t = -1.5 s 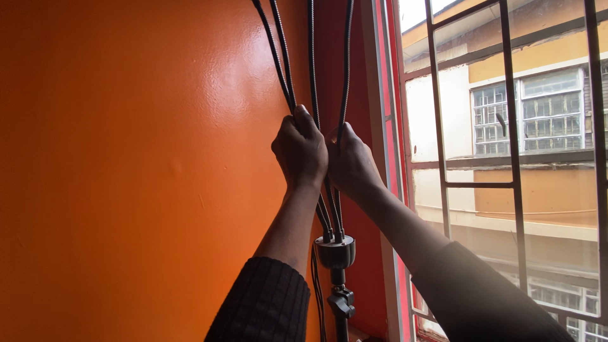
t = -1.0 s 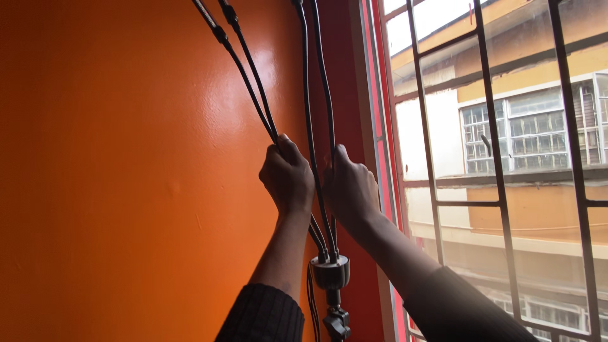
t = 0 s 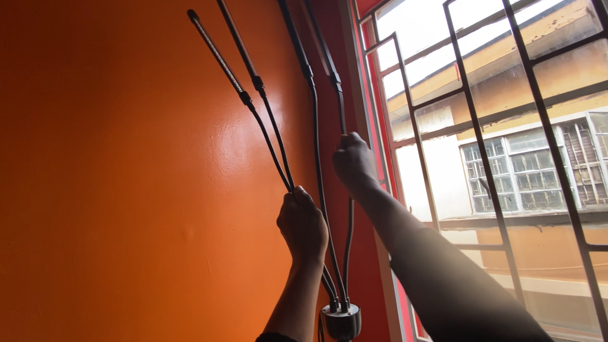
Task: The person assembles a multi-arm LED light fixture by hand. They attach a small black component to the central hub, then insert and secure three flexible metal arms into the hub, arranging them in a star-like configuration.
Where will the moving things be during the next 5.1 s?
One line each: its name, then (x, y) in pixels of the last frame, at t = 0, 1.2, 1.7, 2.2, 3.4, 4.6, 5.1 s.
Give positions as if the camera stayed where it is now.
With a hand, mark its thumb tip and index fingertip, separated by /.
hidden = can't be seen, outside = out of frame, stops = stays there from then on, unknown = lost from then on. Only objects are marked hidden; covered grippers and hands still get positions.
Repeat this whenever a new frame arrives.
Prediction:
black gooseneck LED arm: (343, 128) (376, 144) (366, 140) (366, 143) (373, 139) (418, 134) (428, 136)
black gooseneck LED arm: (315, 123) (315, 123) (315, 123) (315, 123) (316, 109) (328, 132) (294, 141)
black gooseneck LED arm: (274, 123) (275, 123) (274, 118) (273, 121) (285, 105) stops
black gooseneck LED arm: (264, 131) (267, 132) (265, 130) (266, 131) (280, 117) stops
left hand: (297, 188)/(309, 204) (293, 190)/(307, 208) (294, 189)/(307, 206) (291, 191)/(309, 205) (306, 105)/(320, 147) (313, 125)/(292, 164) (276, 142)/(279, 189)
right hand: (343, 148)/(339, 144) (389, 177)/(377, 179) (383, 181)/(373, 175) (313, 166)/(327, 159) (378, 167)/(378, 137) (423, 164)/(414, 163) (425, 174)/(426, 152)

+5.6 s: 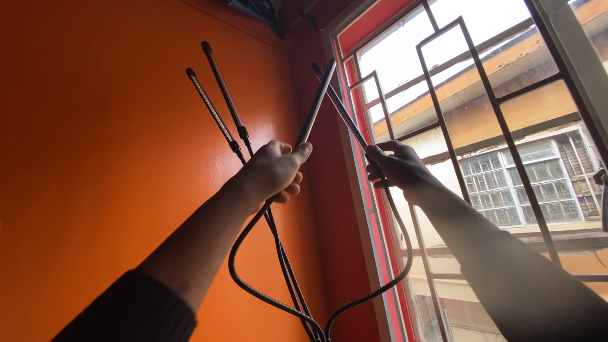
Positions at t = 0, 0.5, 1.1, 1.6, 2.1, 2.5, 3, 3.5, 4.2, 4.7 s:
black gooseneck LED arm: (387, 190) (416, 195) (427, 212) (423, 216) stops
black gooseneck LED arm: (273, 198) (256, 200) (210, 214) (226, 223) (226, 223) (226, 223) (226, 223) (226, 223) (226, 223) (239, 208)
black gooseneck LED arm: (254, 161) (254, 161) (254, 161) (254, 161) (254, 161) (258, 174) (218, 211) (218, 231) (225, 224) (236, 206)
black gooseneck LED arm: (250, 173) (250, 173) (250, 173) (250, 173) (250, 173) (261, 186) (302, 176) (301, 168) stops
left hand: (306, 142)/(298, 161) (287, 152)/(278, 150) (238, 180)/(227, 179) (201, 176)/(199, 166) (263, 202)/(253, 201) (284, 202)/(264, 187) (234, 237)/(226, 230) (207, 266)/(206, 252) (219, 259)/(211, 244) (270, 149)/(272, 172)
right hand: (370, 149)/(370, 153) (385, 154)/(381, 153) (398, 169)/(400, 168) (380, 192)/(385, 169) (275, 233)/(278, 233) (280, 232)/(273, 236) (307, 221)/(297, 218) (304, 210)/(295, 212) (306, 212)/(297, 213) (305, 213)/(295, 218)

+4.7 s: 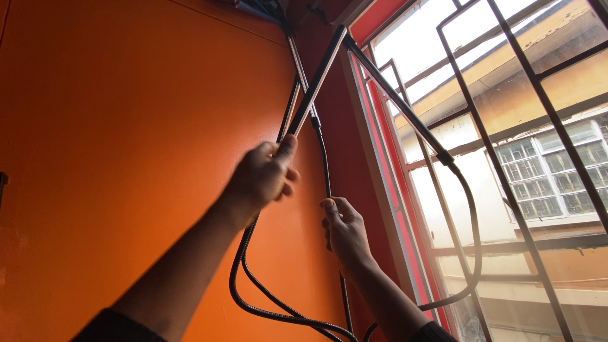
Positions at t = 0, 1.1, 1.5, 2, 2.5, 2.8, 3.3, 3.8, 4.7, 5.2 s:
black gooseneck LED arm: (261, 198) (264, 198) (245, 227) stops
black gooseneck LED arm: (324, 157) (332, 145) (329, 152) (319, 152) (319, 167) (322, 175) (321, 185) (311, 213) (317, 213) (318, 224)
left hand: (290, 136)/(293, 160) (298, 139)/(294, 171) (344, 205)/(342, 180) (321, 196)/(306, 175) (310, 120)/(300, 110) (317, 122)/(319, 114) (316, 140)/(315, 131) (317, 165)/(317, 158) (314, 179)/(315, 173) (331, 181)/(315, 171)
right hand: (328, 201)/(318, 207) (329, 109)/(330, 120) (321, 119)/(321, 124) (327, 166)/(324, 161) (324, 272)/(321, 282) (325, 287)/(323, 308) (326, 283)/(327, 295) (314, 311)/(324, 319) (310, 311)/(323, 319) (318, 309)/(319, 309)

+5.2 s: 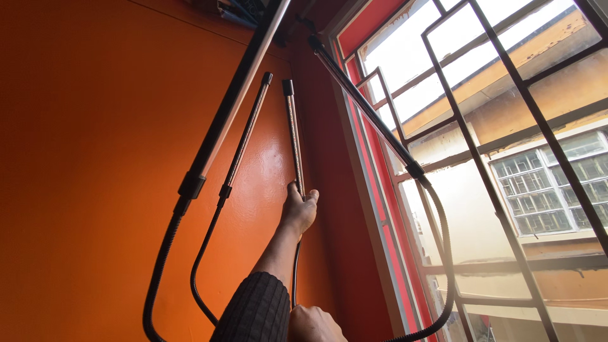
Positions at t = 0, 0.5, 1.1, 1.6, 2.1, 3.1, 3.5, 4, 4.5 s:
black gooseneck LED arm: (440, 207) (440, 207) (440, 207) (435, 185) (433, 193) (440, 193) (444, 199) (436, 201) (432, 202)
black gooseneck LED arm: (168, 237) (168, 237) (219, 195) (233, 204) (238, 198) (205, 233) stops
black gooseneck LED arm: (212, 225) (212, 225) (212, 225) (212, 225) (212, 225) (232, 219) (214, 227) (205, 240) (201, 236)
black gooseneck LED arm: (299, 237) (302, 222) (297, 228) stops
left hand: (314, 193)/(299, 182) (336, 214)/(334, 189) (275, 135)/(255, 116) (274, 140)/(272, 173) (282, 150)/(274, 191) (248, 199)/(240, 182) (224, 207)/(223, 194) (206, 222)/(209, 207) (214, 225)/(206, 199)
right hand: (300, 324)/(301, 324) (297, 286)/(303, 276) (377, 155)/(411, 128) (391, 133)/(402, 152) (375, 143)/(391, 166) (376, 148)/(389, 151) (379, 150)/(389, 153) (377, 156)/(390, 162) (373, 165)/(382, 157)

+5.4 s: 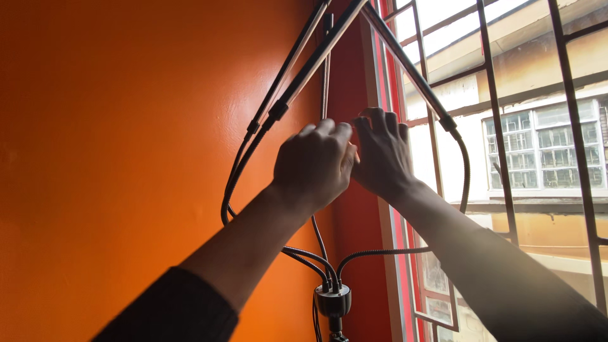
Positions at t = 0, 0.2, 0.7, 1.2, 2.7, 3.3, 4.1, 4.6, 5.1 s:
black gooseneck LED arm: (318, 161) (317, 169) (308, 162) (321, 161) (335, 153) (333, 165) (331, 173) (342, 160) (337, 156)
left hand: (356, 148)/(345, 137) (331, 180)/(321, 176) (318, 224)/(310, 216) (319, 232)/(313, 220) (330, 233)/(319, 229) (318, 242)/(312, 237) (334, 271)/(322, 233) (335, 264)/(321, 248) (345, 189)/(333, 187)
right hand: (349, 154)/(354, 124) (339, 146)/(353, 127) (311, 123)/(312, 114) (315, 119)/(314, 122) (313, 89)/(323, 105) (329, 95)/(321, 107) (315, 106)/(319, 114) (333, 106)/(334, 110) (332, 130)/(351, 129)

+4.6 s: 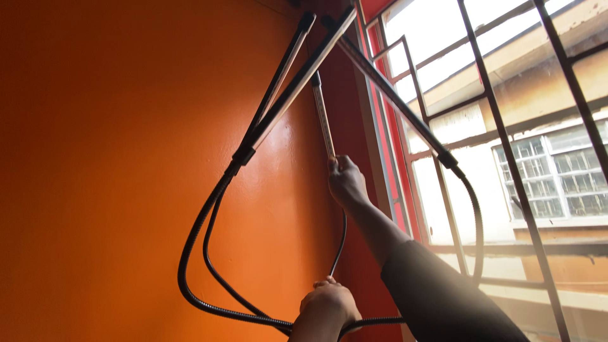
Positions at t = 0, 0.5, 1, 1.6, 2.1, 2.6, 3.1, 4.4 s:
black gooseneck LED arm: (216, 209) (216, 209) (216, 209) (216, 209) (214, 213) (227, 211) (229, 213) (214, 213)
black gooseneck LED arm: (345, 217) (340, 213) (335, 220) (326, 222) (335, 226) (330, 219) (332, 213) (327, 215)
left hand: (344, 328)/(328, 308) (350, 247)/(337, 244) (315, 190)/(304, 180) (228, 174)/(225, 176) (213, 230)/(220, 237) (229, 243)/(226, 241) (234, 248)/(227, 248) (300, 308)/(260, 303)
right hand: (331, 158)/(332, 160) (331, 180)/(350, 178) (333, 184)/(351, 162) (302, 286)/(313, 281) (310, 306)/(318, 310) (312, 308)/(313, 307) (315, 301)/(313, 300) (394, 306)/(407, 309)

